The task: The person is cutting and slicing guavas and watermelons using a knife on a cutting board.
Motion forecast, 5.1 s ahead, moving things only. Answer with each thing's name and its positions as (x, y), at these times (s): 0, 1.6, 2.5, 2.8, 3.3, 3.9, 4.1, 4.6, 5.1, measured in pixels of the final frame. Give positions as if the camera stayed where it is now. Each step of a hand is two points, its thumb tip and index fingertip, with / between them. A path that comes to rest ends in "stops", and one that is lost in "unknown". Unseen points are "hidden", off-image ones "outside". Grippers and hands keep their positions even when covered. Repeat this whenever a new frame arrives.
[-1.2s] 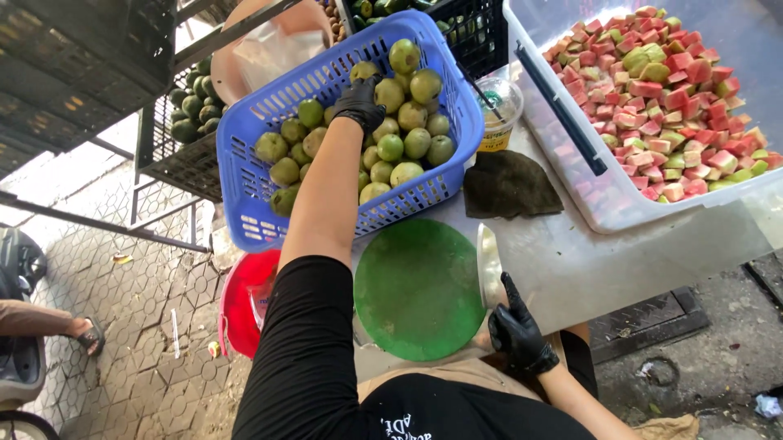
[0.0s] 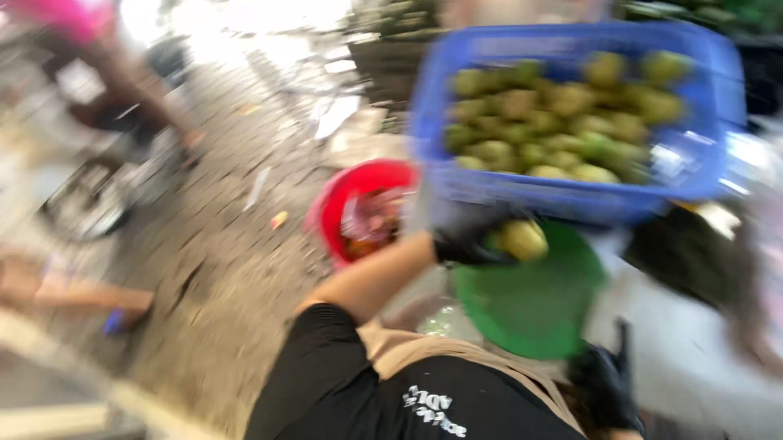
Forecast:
kitchen knife with black handle: hidden (561, 286) (575, 264) (546, 267) (528, 270) (529, 273) (537, 263) (521, 273) (541, 292)
yellow-green guava: (521, 240) (525, 290) (520, 248) (510, 248) (511, 251) (493, 252) (501, 255) (499, 258) (479, 252)
dark green cloth: (680, 254) (696, 298) (689, 297) stops
left hand: (515, 256)/(530, 215) (521, 314)/(526, 286) (523, 266)/(526, 225) (512, 275)/(509, 231) (512, 276)/(502, 236) (497, 273)/(494, 239) (505, 278)/(502, 240) (500, 276)/(500, 239) (486, 263)/(491, 228)
right hand: (595, 349)/(621, 319) (650, 301)/(651, 299) (569, 306)/(577, 290) (546, 323)/(561, 279) (538, 326)/(537, 280) (534, 319)/(534, 274) (535, 321)/(546, 279) (528, 327)/(531, 280) (538, 341)/(531, 292)

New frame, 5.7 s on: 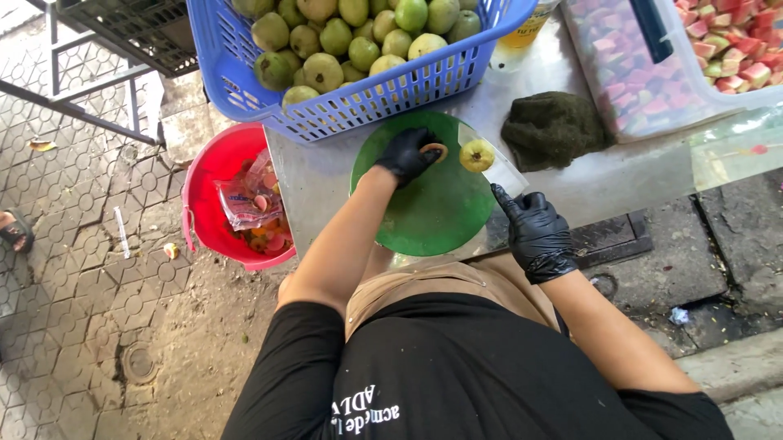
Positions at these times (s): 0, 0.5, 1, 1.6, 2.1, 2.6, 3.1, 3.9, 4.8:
kitchen knife with black handle: (502, 175) (484, 169) (420, 195) (419, 192) (402, 175) (393, 187) (400, 190) (417, 183) (402, 190)
round guava end slice: (476, 155) (328, 152) hidden hidden hidden hidden hidden hidden hidden
left hand: (438, 155)/(435, 147) (337, 178)/(329, 163) (354, 203)/(331, 170) (391, 194)/(368, 163) (384, 194)/(361, 168) (384, 195)/(366, 179) (390, 193)/(363, 167) (412, 200)/(389, 157) (386, 196)/(400, 173)
right hand: (521, 221)/(494, 189) (511, 218)/(486, 191) (451, 233)/(433, 187) (442, 215)/(440, 199) (422, 199)/(416, 177) (429, 222)/(404, 187) (422, 213)/(404, 184) (436, 204)/(421, 174) (430, 215)/(406, 186)

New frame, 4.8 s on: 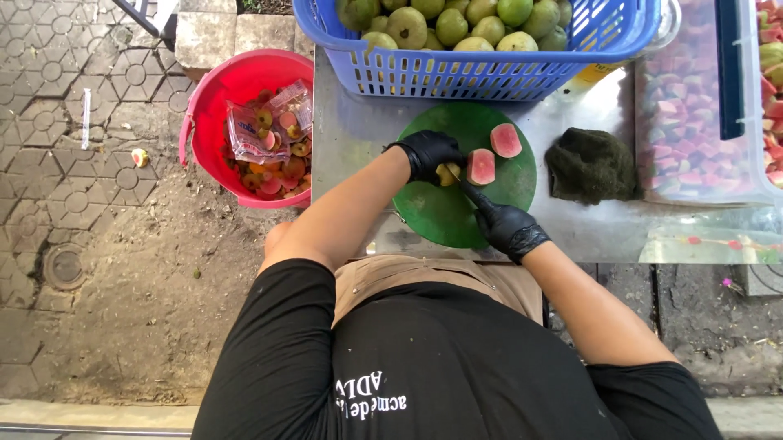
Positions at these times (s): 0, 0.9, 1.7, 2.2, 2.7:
kitchen knife with black handle: (462, 183) (454, 187) (457, 181) outside outside
yellow-green guava: (447, 174) (433, 175) (431, 177) (456, 161) hidden
left hand: (437, 181)/(460, 165) (431, 188)/(424, 163) (438, 200)/(424, 158) (476, 162)/(480, 153) unknown
right hand: (481, 218)/(469, 181) (473, 222)/(463, 187) (476, 231)/(472, 192) (729, 191)/outside outside

